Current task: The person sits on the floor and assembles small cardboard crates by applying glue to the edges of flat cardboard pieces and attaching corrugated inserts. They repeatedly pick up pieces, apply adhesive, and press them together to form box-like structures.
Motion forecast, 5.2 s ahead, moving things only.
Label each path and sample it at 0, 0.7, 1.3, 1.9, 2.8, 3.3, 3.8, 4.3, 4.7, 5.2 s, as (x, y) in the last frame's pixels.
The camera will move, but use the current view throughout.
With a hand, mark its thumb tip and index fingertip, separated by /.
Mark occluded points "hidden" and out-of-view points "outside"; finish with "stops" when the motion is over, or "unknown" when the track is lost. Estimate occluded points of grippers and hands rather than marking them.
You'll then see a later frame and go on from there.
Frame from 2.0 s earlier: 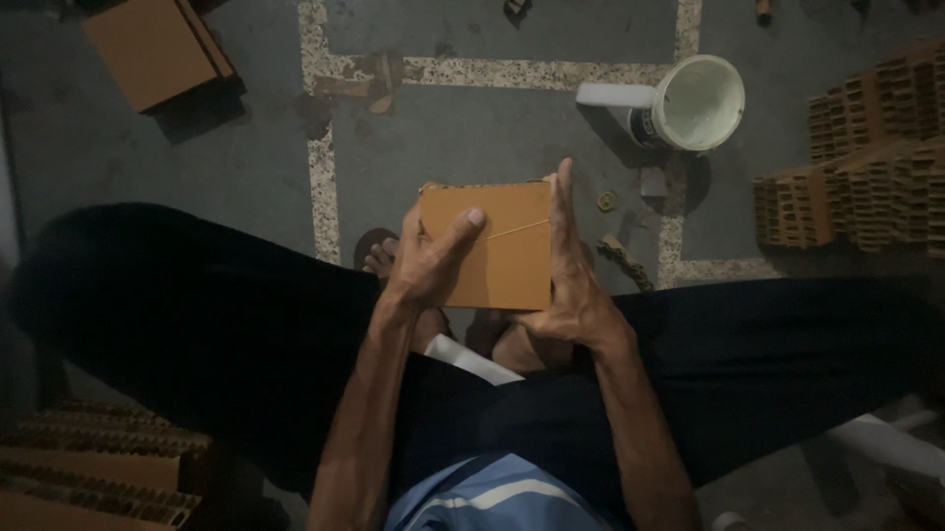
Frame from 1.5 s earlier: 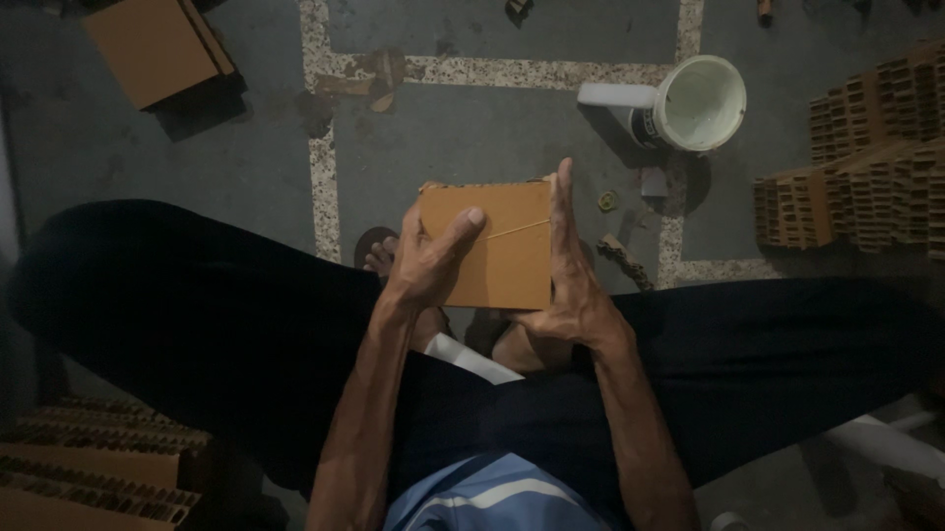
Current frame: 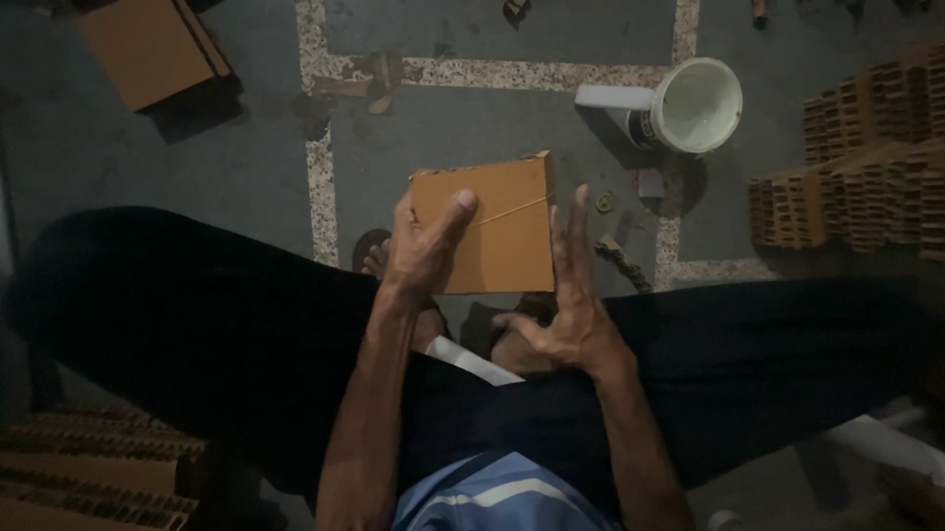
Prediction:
folded cardboard corner box: (484, 226) (488, 222) (483, 219) (500, 230) (515, 246) (502, 236) (506, 235) (528, 254) (520, 240) (510, 230)
left hand: (464, 194)/(466, 185) (465, 193)/(464, 184) (459, 192)/(462, 185) (478, 201)/(479, 195) (502, 217)/(499, 210) (488, 208)/(488, 202) (482, 207)/(485, 197) (513, 225)/(508, 217) (498, 212)/(502, 205) (479, 206)/(478, 195)
right hand: (496, 326)/(557, 214) (498, 336)/(561, 235) (499, 339)/(565, 242) (505, 348)/(575, 217) (526, 323)/(596, 181) (538, 363)/(577, 238) (625, 350)/(619, 274) (593, 317)/(658, 203) (575, 350)/(641, 239) (580, 382)/(635, 276)

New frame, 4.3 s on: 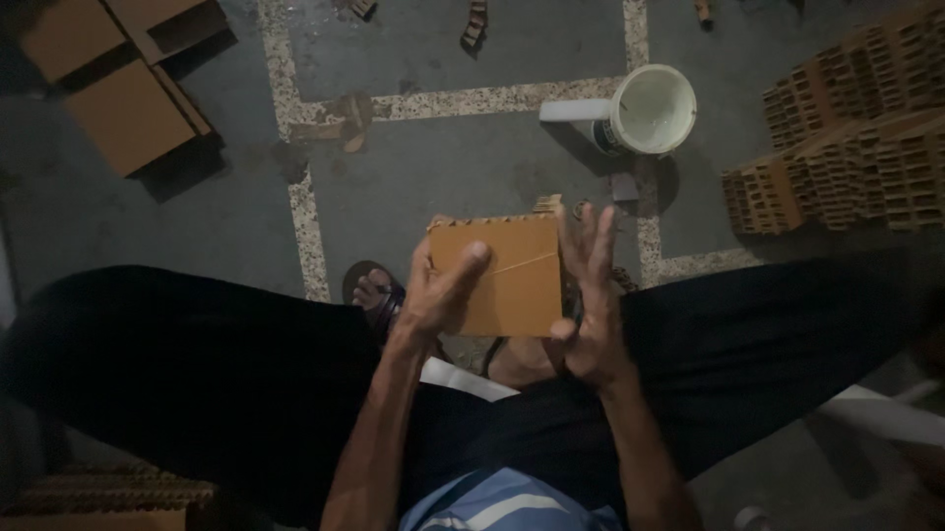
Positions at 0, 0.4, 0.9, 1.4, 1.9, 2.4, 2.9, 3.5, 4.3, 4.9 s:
folded cardboard corner box: (498, 274) (489, 262) (480, 253) (492, 240) (498, 249) (516, 269) (549, 255) (529, 242) (526, 240) (537, 241)
left hand: (482, 248)/(480, 240) (467, 237)/(472, 230) (447, 234)/(448, 223) (407, 225)/(435, 209) (423, 238)/(444, 220) (428, 254)/(452, 231) (460, 274)/(468, 207) (520, 285)/(515, 245) (521, 283)/(490, 234) (527, 281)/(483, 211)
right hand: (559, 327)/(610, 214) (547, 361)/(600, 249) (556, 391)/(600, 284) (664, 367)/(678, 290) (525, 412)/(588, 320) (615, 327)/(587, 261) (598, 306)/(574, 266) (554, 285)/(586, 234) (588, 273)/(608, 227) (605, 264)/(601, 220)

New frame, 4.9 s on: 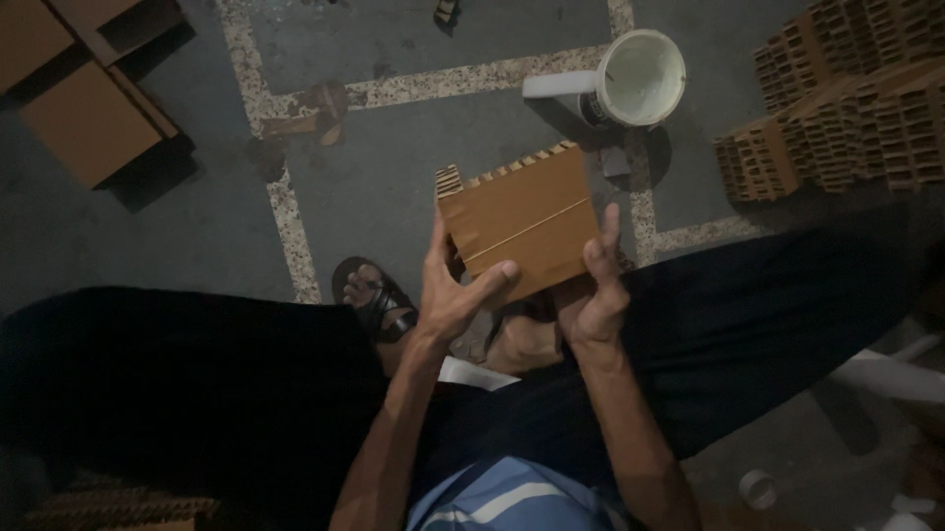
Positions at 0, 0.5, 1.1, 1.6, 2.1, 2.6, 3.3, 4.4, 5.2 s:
folded cardboard corner box: (520, 224) (522, 223) (521, 219) (517, 209) (524, 220) (513, 223) (511, 191) (544, 198) (563, 212)
left hand: (512, 268)/(463, 197) (510, 267)/(466, 197) (510, 265)/(467, 197) (500, 253)/(474, 205) (509, 256)/(478, 201) (492, 258)/(476, 205) (378, 232)/(482, 210) (375, 205)/(416, 194) (420, 209)/(456, 192)
right hand: (591, 245)/(586, 198) (575, 255)/(581, 207) (522, 273)/(522, 242) (494, 285)/(494, 258) (540, 264)/(542, 225) (598, 263)/(640, 192) (552, 278)/(563, 237) (641, 227)/(613, 228) (616, 301)/(609, 249)

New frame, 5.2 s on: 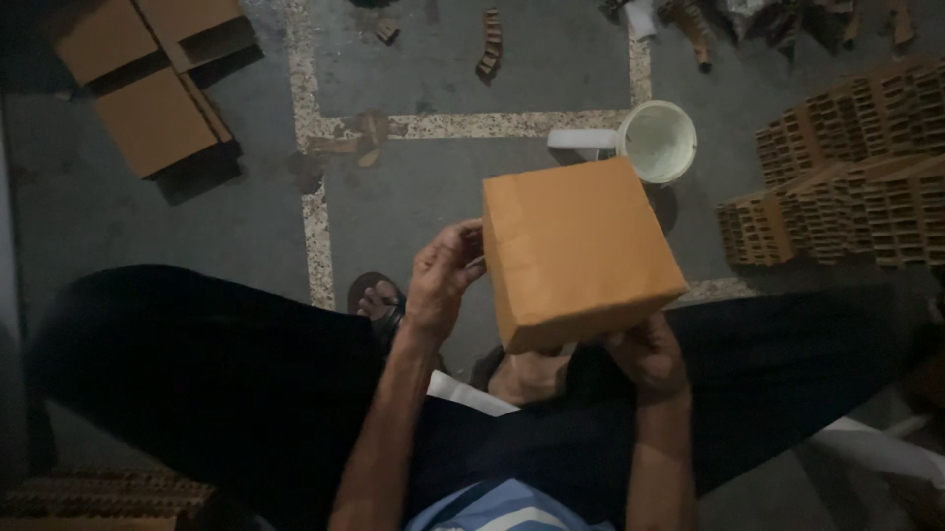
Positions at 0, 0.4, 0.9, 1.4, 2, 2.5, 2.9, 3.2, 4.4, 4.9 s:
folded cardboard corner box: (579, 252) (565, 251) (590, 213) hidden hidden hidden hidden hidden hidden hidden
flat three-panel cardboard piece: (156, 65) (156, 65) (156, 65) (156, 65) (156, 65) (181, 80) (336, 105) (412, 177) (432, 220) (442, 213)
white foam glue applicator: (582, 139) (582, 139) (582, 139) (582, 139) (582, 139) (582, 139) (582, 139) (582, 139) (672, 134) (649, 150)
left hand: (452, 235)/(483, 224) (474, 245)/(481, 234) (427, 224)/(438, 226) (358, 189)/(372, 195) (392, 175)/(347, 159) (434, 203)/(379, 181) (429, 213)/(360, 202) (442, 226)/(362, 230) (404, 219)/(374, 205) (426, 227)/(370, 197)
right hand: (621, 340)/(617, 291) (608, 317)/(589, 282) (648, 231)/(625, 243) (878, 202)/(839, 201) (558, 247)/(548, 279) (498, 283)/(500, 275) (514, 259)/(515, 250) (517, 251)/(521, 244) (673, 116)/(677, 129) (641, 156)/(658, 149)

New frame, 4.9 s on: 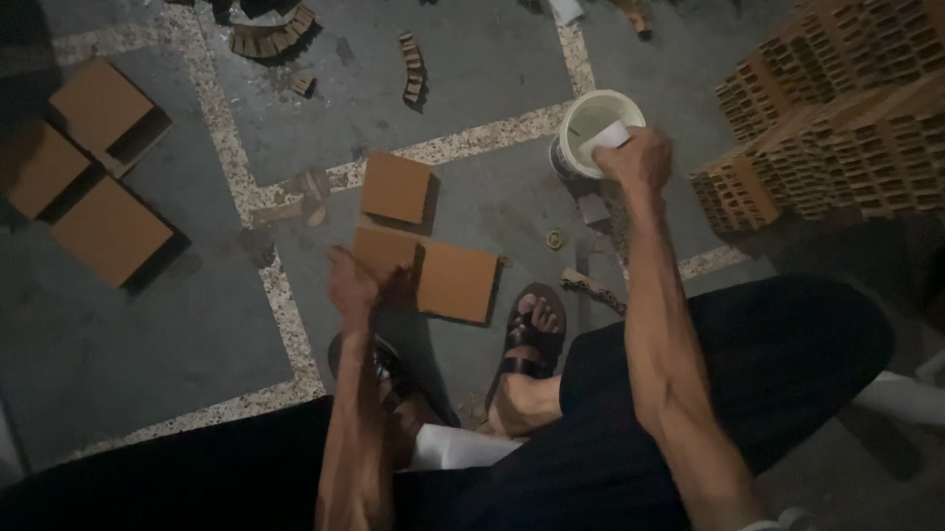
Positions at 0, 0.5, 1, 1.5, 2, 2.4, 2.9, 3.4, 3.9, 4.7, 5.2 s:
flat three-panel cardboard piece: (412, 245) (385, 241) (398, 225) (390, 216) (391, 210) (392, 212) (380, 205) (382, 205) (392, 201) (408, 204) (405, 216)
white foam glue applicator: (608, 140) (643, 120) (534, 185) (460, 229) (463, 203) (483, 244) (476, 229) (477, 219) (483, 242) (491, 203) (512, 236)
left hand: (396, 265)/(334, 247) (351, 254)/(353, 248) (376, 243)/(375, 247) (371, 242)/(370, 239) (372, 239)/(376, 237) (366, 239)/(370, 231) (360, 235)/(369, 229) (354, 233)/(367, 222) (356, 232)/(369, 223) (392, 235)/(390, 224) (386, 249)/(384, 243)
right hand: (599, 152)/(617, 140) (647, 119)/(652, 125) (541, 189)/(545, 187) (450, 241)/(457, 225) (456, 213)/(466, 204) (480, 256)/(490, 245) (468, 244)/(479, 231) (468, 232)/(477, 207) (479, 254)/(484, 232) (480, 218)/(487, 198) (505, 250)/(521, 232)

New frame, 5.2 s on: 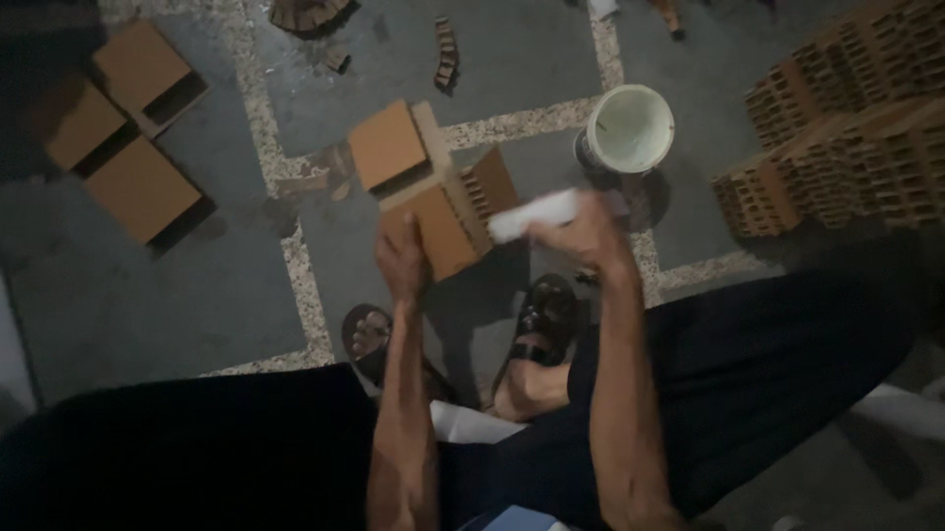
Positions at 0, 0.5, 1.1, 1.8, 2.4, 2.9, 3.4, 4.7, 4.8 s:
flat three-panel cardboard piece: (428, 192) (432, 231) (434, 229) (437, 212) (450, 218) (453, 220) (459, 223) stops
white foam glue applicator: (534, 215) (630, 138) (650, 134) (501, 193) (511, 168) (510, 126) (526, 111) (541, 186) (550, 136)
left hand: (410, 220)/(407, 216) (386, 232)/(381, 245) (378, 208)/(380, 211) (405, 194)/(390, 172) (419, 195)/(406, 172) (423, 201)/(414, 179) (426, 202)/(427, 181) stops
right hand: (529, 227)/(544, 211) (624, 145)/(647, 121) (649, 133)/(667, 138) (492, 201)/(511, 189) (504, 179)/(517, 160) (506, 134)/(519, 117) (519, 118)/(550, 121) (539, 197)/(551, 188) (541, 144)/(564, 149)

